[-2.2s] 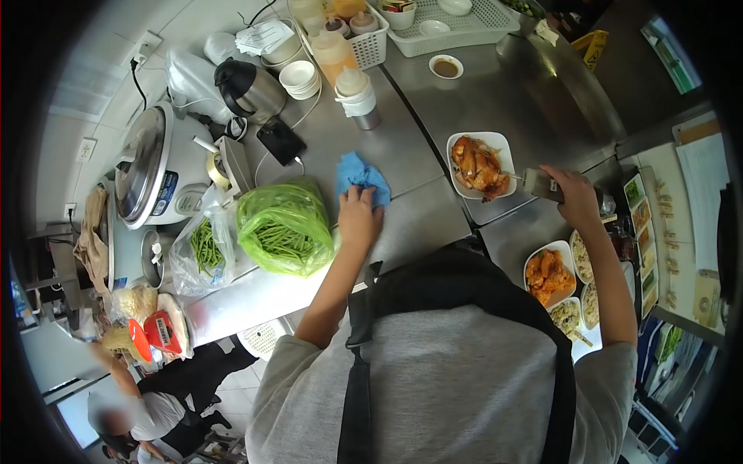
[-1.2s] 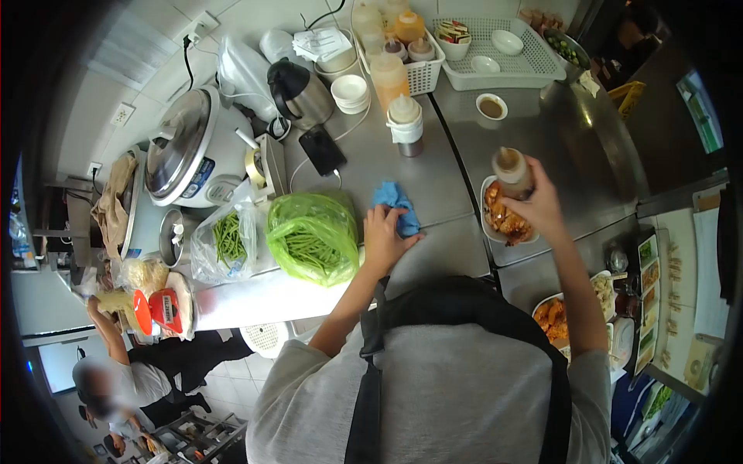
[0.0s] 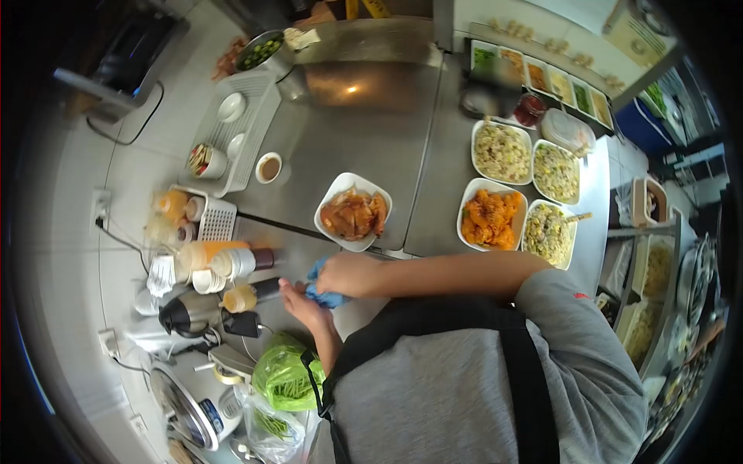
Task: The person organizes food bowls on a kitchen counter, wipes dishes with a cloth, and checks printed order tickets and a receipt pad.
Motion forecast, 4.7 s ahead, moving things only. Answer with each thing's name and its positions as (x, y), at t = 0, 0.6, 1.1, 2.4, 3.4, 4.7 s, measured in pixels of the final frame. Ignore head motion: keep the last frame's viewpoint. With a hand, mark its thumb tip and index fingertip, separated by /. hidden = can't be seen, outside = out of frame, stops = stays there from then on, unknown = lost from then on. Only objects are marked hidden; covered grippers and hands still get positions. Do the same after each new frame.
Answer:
white bowl of glazed chicken: (354, 212) (353, 209) (346, 147) (312, 104) stops
white bowl of greenish fried rice: (556, 172) (557, 172) (579, 155) (351, 103) stops
small white sauce dish: hidden hidden hidden (203, 279) (271, 260) (277, 212)
squeeze bottle of dark soy sauce: (183, 233) (183, 233) (183, 233) (183, 233) (165, 238) (284, 174)
left hand: (281, 284)/(291, 284) (347, 247)/(358, 240) (342, 174)/(333, 171) (214, 290)/(207, 287) (284, 274)/(281, 272) (300, 341)/(291, 339)
right hand: (332, 287)/(330, 284) (581, 196)/(575, 193) (600, 175)/(595, 167) (251, 155)/(263, 147) (163, 237)/(156, 212) (276, 178)/(278, 178)

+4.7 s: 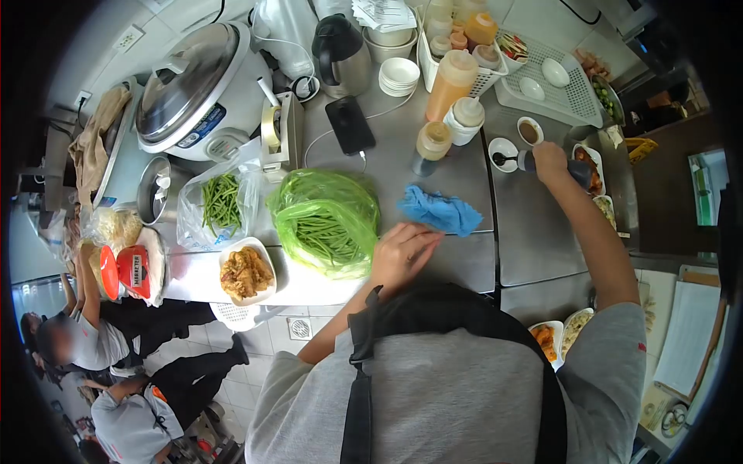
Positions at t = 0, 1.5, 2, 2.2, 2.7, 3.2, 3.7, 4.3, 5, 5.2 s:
squeeze bottle with yellowish cap: (431, 147) (431, 147) (431, 147) (431, 147) (431, 147) (431, 147) (431, 147) (496, 158) (542, 177) (531, 168)
squeeze bottle of dark soy sauce: (550, 166) (467, 41) (463, 46) stops
squeeze bottle wrapped in white tissue: (463, 121) (463, 121) (463, 123) (493, 127) (544, 177) (507, 136) (456, 117) stops
white bowl of golden fried food: (246, 273) (246, 273) (246, 273) (246, 273) (246, 273) (246, 273) (246, 273) (245, 271) (237, 275) (219, 274)
left hand: (433, 244)/(436, 236) (414, 196)/(407, 170) (420, 179)/(419, 153) (433, 193)/(431, 166) (433, 203)/(436, 179) (414, 212)/(414, 188) (273, 252)/(261, 240) (228, 297)/(231, 292) (229, 308)/(239, 301) (212, 313)/(223, 304)
right hand: (544, 157)/(542, 157) (455, 48)/(466, 32) (452, 134)/(477, 106) (476, 131)/(498, 114) (550, 190)/(549, 161) (498, 150)/(507, 122) (466, 159)/(490, 124) (482, 173)/(503, 145) (545, 199)/(554, 167) (520, 190)/(537, 161)

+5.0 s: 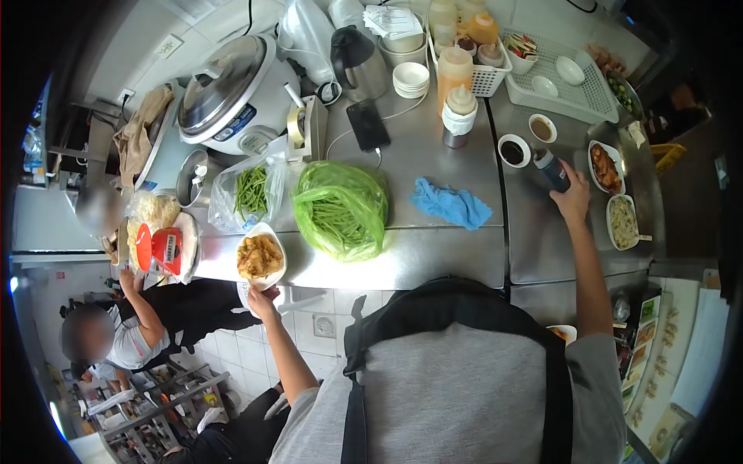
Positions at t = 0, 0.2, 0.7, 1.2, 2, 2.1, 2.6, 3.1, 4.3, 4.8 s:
squeeze bottle with yellowish cap: (551, 171) (537, 160) (451, 149) stops
blue cleaning cloth: (450, 204) (450, 204) (450, 204) (520, 203) (502, 216) (499, 218) (487, 227) (487, 227) (487, 227) (481, 224)
white bowl of fried rice: hidden hidden hidden (596, 342) (596, 342) (596, 342) (585, 341) (592, 340) (567, 262) (569, 259)
white bowl of golden fried food: (260, 256) (241, 249) (344, 207) (460, 223) (501, 225) (508, 216) (558, 220) (562, 213) (564, 196) (564, 196)
left hand: (249, 285)/(259, 280) (229, 282)/(241, 277) (288, 237)/(307, 231) (413, 209)/(423, 215) (478, 199)/(477, 197) (486, 191)/(485, 193) (540, 194)/(536, 204) (545, 188)/(540, 197) (550, 174)/(540, 172) (486, 237)/(485, 226)
right hand: (555, 193)/(562, 159) (525, 181)/(542, 152) (441, 182)/(461, 154) (527, 220)/(530, 214) (530, 227)/(529, 220) (562, 254)/(563, 253) (578, 369)/(581, 362) (570, 362)/(590, 351) (559, 289)/(570, 289) (555, 314)/(558, 304)

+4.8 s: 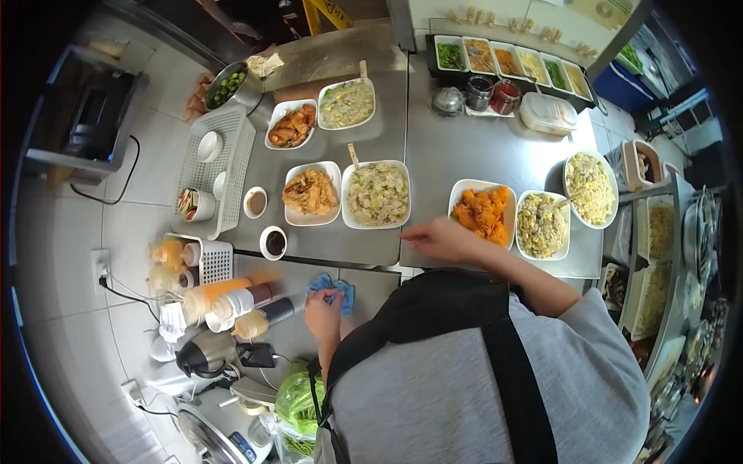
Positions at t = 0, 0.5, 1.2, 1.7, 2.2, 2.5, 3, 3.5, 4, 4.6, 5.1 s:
blue cleaning cloth: (332, 293) (327, 313) (316, 347) (313, 359) (316, 351) stops
white printed order ticket: hidden hidden hidden (309, 307) (313, 317) (311, 310) (310, 318) (308, 318) (308, 318) (307, 319) (262, 299)
left hand: (342, 294)/(333, 293) (331, 317)/(328, 314) (328, 356)/(326, 358) (328, 368)/(319, 365) (345, 330)/(319, 326) (346, 330)/(324, 324) (346, 331)/(326, 322) (345, 331)/(327, 322) (345, 331)/(329, 321) (345, 332)/(330, 321) (348, 331)/(318, 323)
right hand: (415, 242)/(408, 231) (262, 143)/(258, 138) unknown

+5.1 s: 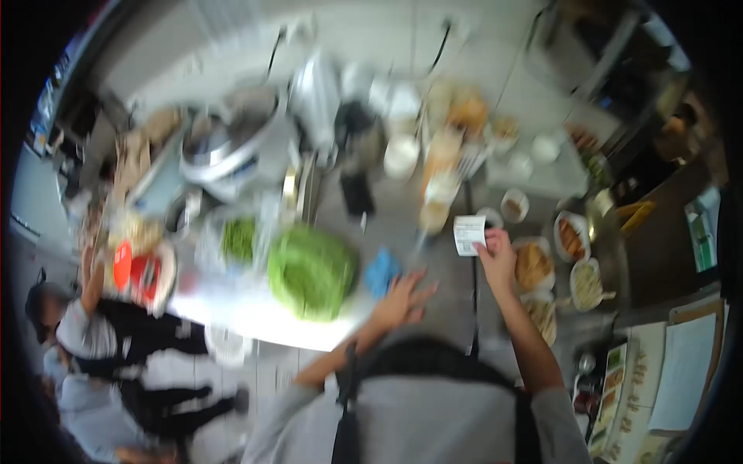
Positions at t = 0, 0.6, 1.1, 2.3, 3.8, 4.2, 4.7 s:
white printed order ticket: hidden hidden hidden (440, 274) (625, 39) hidden hidden

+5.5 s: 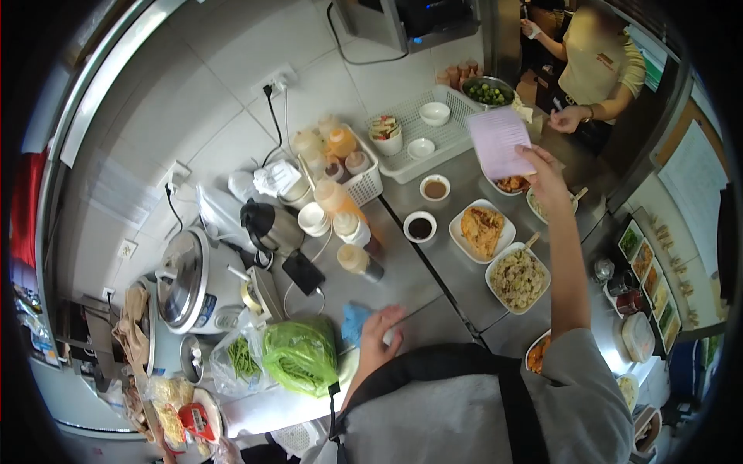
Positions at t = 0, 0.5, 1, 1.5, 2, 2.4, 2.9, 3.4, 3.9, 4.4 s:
pink and yellow receipt slips: (500, 144) (354, 370) (361, 341) (336, 362) (289, 400) (296, 402) (309, 398) (300, 402) (245, 388) (251, 386)
left hand: (401, 333)/(404, 311) (413, 289)/(427, 274) (382, 307)/(368, 273) (383, 308)/(360, 274) (386, 309)/(354, 272) (385, 313)/(365, 275) (392, 311)/(366, 275) (393, 312)/(379, 279) (371, 297)/(353, 266) (367, 294)/(362, 290)
right hand: (521, 151)/(516, 146) (470, 274)/(466, 241) outside (426, 311)/(441, 222) (434, 267)/(433, 253) (443, 255)/(436, 245) (448, 248)/(437, 241) (448, 246)/(433, 239) (400, 248)/(390, 241) (426, 233)/(406, 242)

